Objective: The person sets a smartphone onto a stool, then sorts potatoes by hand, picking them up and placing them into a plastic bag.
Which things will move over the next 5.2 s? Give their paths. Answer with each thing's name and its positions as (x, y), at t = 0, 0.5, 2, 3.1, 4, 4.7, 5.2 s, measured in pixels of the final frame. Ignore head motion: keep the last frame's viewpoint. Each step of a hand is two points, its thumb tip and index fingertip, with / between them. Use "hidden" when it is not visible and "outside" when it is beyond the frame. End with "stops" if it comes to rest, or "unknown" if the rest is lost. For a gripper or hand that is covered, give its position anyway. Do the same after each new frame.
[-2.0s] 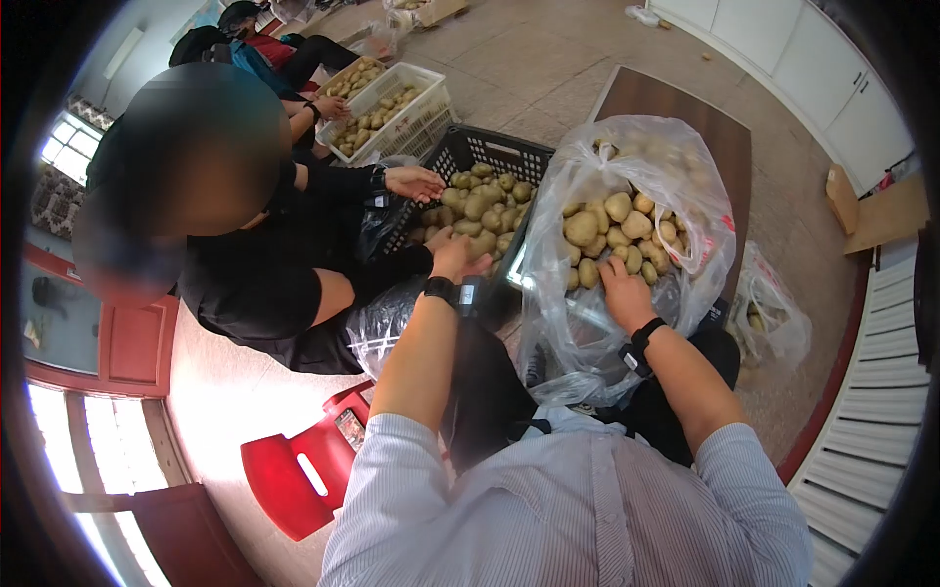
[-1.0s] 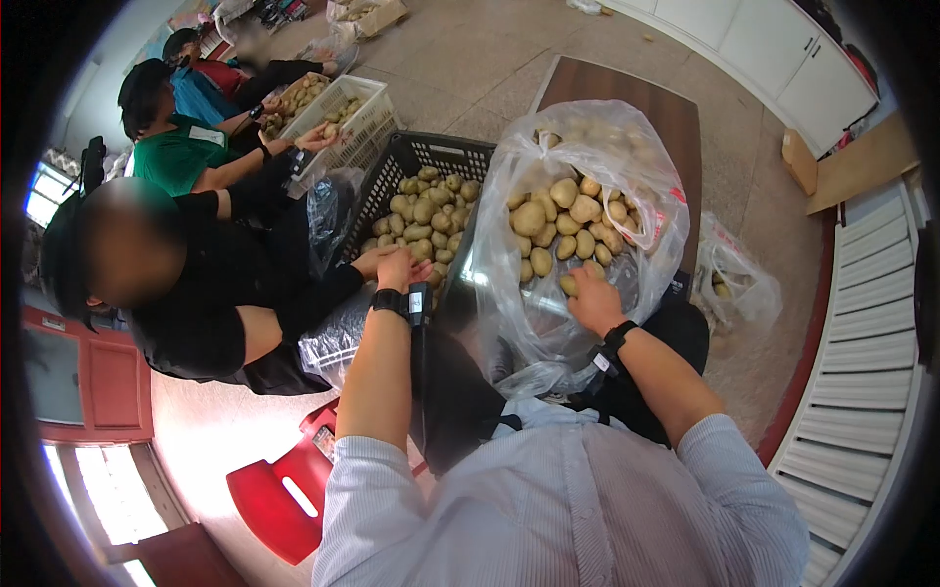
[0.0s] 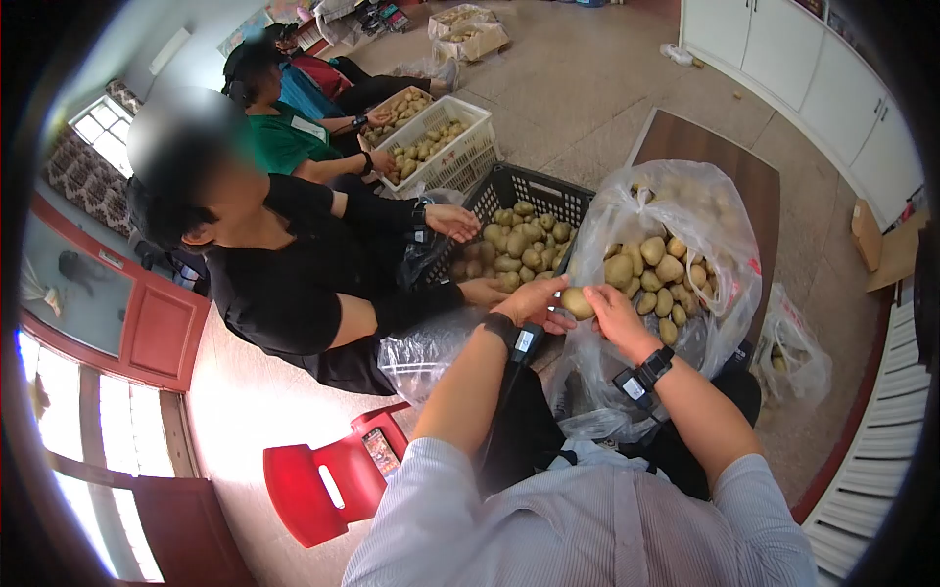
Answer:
large oval yellow potato: (577, 302) (538, 284) hidden hidden hidden hidden hidden
left hand: (565, 276)/(571, 291) (529, 267)/(538, 275) (505, 286)/(509, 283) (521, 278)/(521, 279) (563, 301)/(548, 297) (551, 281)/(556, 285) (553, 273)/(558, 276)
right hand: (589, 291)/(585, 302) (624, 313)/(626, 303) (626, 328)/(623, 313) (613, 320)/(611, 313) (581, 335)/(578, 328) (597, 343)/(587, 330) (588, 370)/(584, 362)

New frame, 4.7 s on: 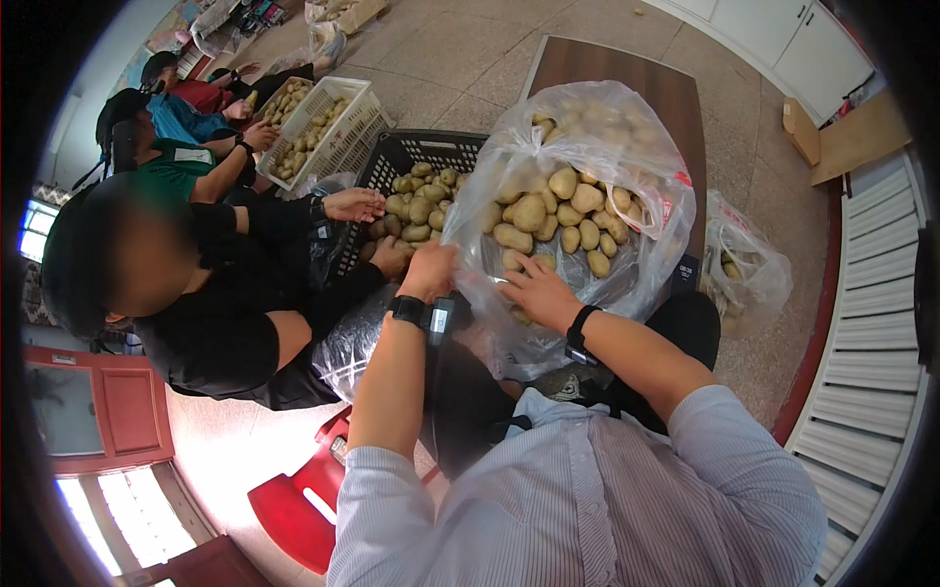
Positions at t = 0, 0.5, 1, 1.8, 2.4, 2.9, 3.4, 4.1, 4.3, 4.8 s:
large clear plastic bag of potatoes: (570, 225) (567, 228) (567, 227) (563, 231) (566, 216) (580, 212) (587, 211) (581, 224) (579, 225) (572, 226)
oval yellow potato: (521, 313) (521, 313) (521, 313) (554, 302) hidden hidden hidden hidden hidden hidden
left hand: (454, 246)/(462, 247) (451, 238)/(458, 240) (452, 237)/(460, 237) (433, 230)/(443, 231) (444, 235)/(450, 237) (532, 325)/(538, 325) (540, 334)/(547, 323) (525, 319)/(545, 309) (520, 323)/(528, 314) (493, 313)/(493, 318)
right hand: (521, 298)/(507, 287) (520, 327)/(514, 319) (531, 325)/(530, 319) (550, 303)/(546, 295) (516, 333)/(511, 315) (529, 348)/(522, 340) (540, 330)/(537, 317) (532, 303)/(533, 293) (549, 299)/(551, 284) (598, 248)/(610, 242)

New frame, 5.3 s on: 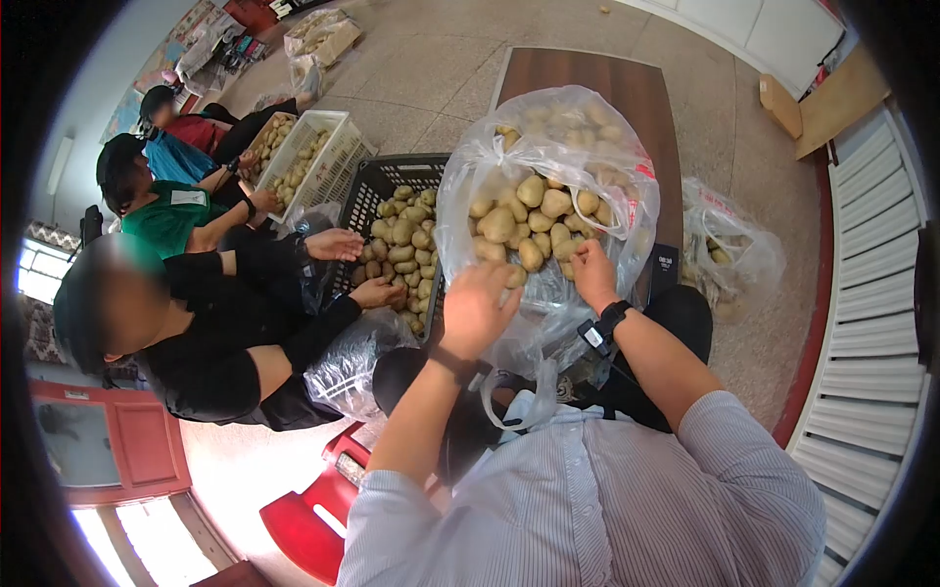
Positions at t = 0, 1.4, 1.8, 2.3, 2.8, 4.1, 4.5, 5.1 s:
yellow potato: hidden (497, 285) (508, 283) (522, 282) (503, 281) (388, 274) hidden hidden
yellow potato: hidden hidden hidden hidden hidden (568, 265) (551, 268) (488, 259)
left hand: (501, 290)/(494, 271) (500, 293)/(495, 288) (506, 292)/(499, 288) (509, 283)/(491, 281) (500, 266)/(508, 271) (391, 269)/(397, 262) (400, 256)/(404, 251) (473, 254)/(485, 263)
right hand: (574, 256)/(582, 251) (517, 294)/(505, 277) (514, 288)/(505, 278) (524, 292)/(516, 270) (531, 283)/(531, 261) (553, 296)/(546, 278) (551, 281)/(547, 259) (478, 270)/(482, 265)

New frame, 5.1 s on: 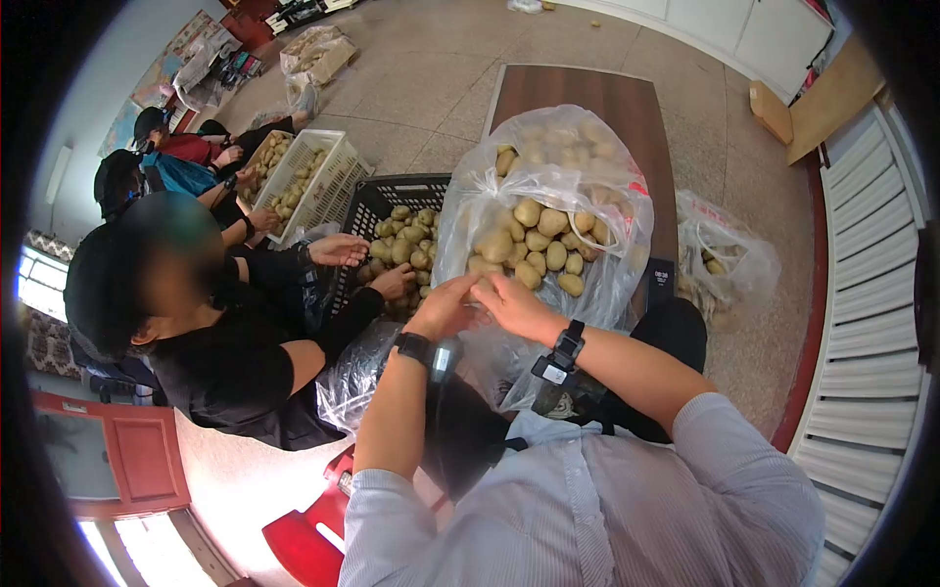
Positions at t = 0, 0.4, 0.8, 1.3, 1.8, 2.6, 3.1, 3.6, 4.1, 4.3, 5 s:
yellow potato: (487, 280) (437, 274) (412, 279) hidden hidden hidden hidden hidden hidden hidden hidden
round yellow potato: (527, 274) (526, 274) (526, 280) (537, 273) (540, 282) (453, 281) (418, 270) (397, 281) (386, 288) hidden hidden
left hand: (473, 276)/(484, 284) (426, 265)/(435, 263) (426, 281)/(412, 285) (410, 284)/(406, 291) (412, 272)/(415, 271) (441, 264)/(455, 266) (403, 264)/(416, 260) (383, 276)/(392, 274) (376, 286)/(382, 280) (360, 285)/(375, 281) (396, 280)/(398, 276)
right hand: (478, 291)/(482, 286) (526, 294)/(526, 267) (527, 296)/(519, 264) (539, 304)/(521, 284) (534, 291)/(533, 272) (458, 284)/(455, 280) outside outside (515, 341)/(503, 326) (545, 310)/(534, 290) (545, 295)/(531, 282)

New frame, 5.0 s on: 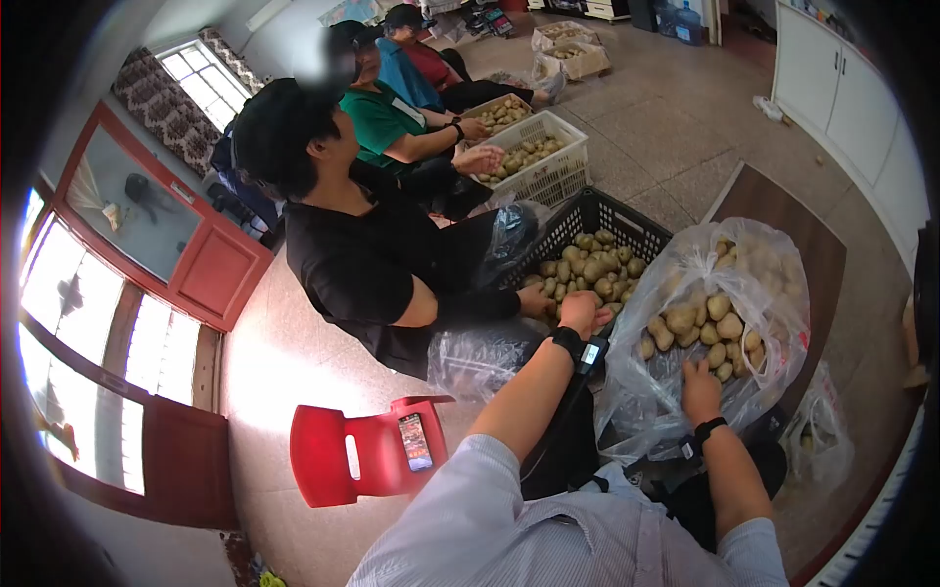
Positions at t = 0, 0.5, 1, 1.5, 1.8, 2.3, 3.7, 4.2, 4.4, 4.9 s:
oval yellow potato: hidden (681, 348) (647, 333) hidden hidden hidden hidden hidden hidden hidden
yellow potato: hidden hidden hidden (715, 356) (714, 356) (706, 354) (604, 297) hidden hidden hidden
left hand: (592, 293)/(593, 291) (620, 299)/(620, 303) (653, 316)/(654, 327) (607, 305)/(609, 293) (604, 309)/(595, 303) (579, 300)/(582, 283) (607, 287)/(606, 289) (594, 312)/(575, 305) (593, 307)/(574, 306) (629, 293)/(629, 301)
right hand: (693, 382)/(690, 365) (678, 353)/(683, 340) (661, 336)/(664, 324) (710, 371)/(724, 348) (708, 375)/(722, 348) (704, 371)/(703, 357) (708, 390)/(713, 369) (705, 393)/(709, 379) (705, 382)/(710, 369) (664, 338)/(663, 337)

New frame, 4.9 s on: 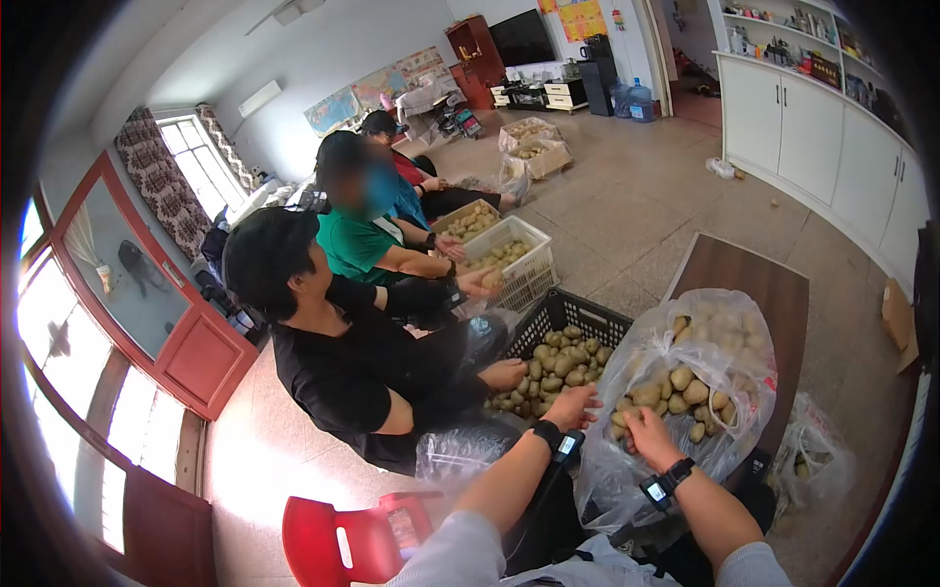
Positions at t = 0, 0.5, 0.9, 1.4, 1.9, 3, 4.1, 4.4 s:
yellow potato: (624, 417) (595, 394) hidden hidden hidden hidden hidden hidden
small yellow potato: hidden hidden (701, 414) (682, 426) (661, 437) hidden hidden hidden
left hand: (591, 383)/(593, 389) (593, 384)/(600, 386) (550, 383)/(553, 380) (565, 400)/(544, 401) (543, 382)/(550, 386) (588, 418)/(576, 418) (644, 466)/(646, 468) (645, 455)/(646, 464)
right hand: (627, 417)/(627, 416) (646, 422)/(653, 408) (682, 438)/(688, 419) (687, 445)/(684, 435) (656, 440)/(658, 429) (698, 465)/(718, 455) (685, 449)/(678, 451) (681, 449)/(676, 451)

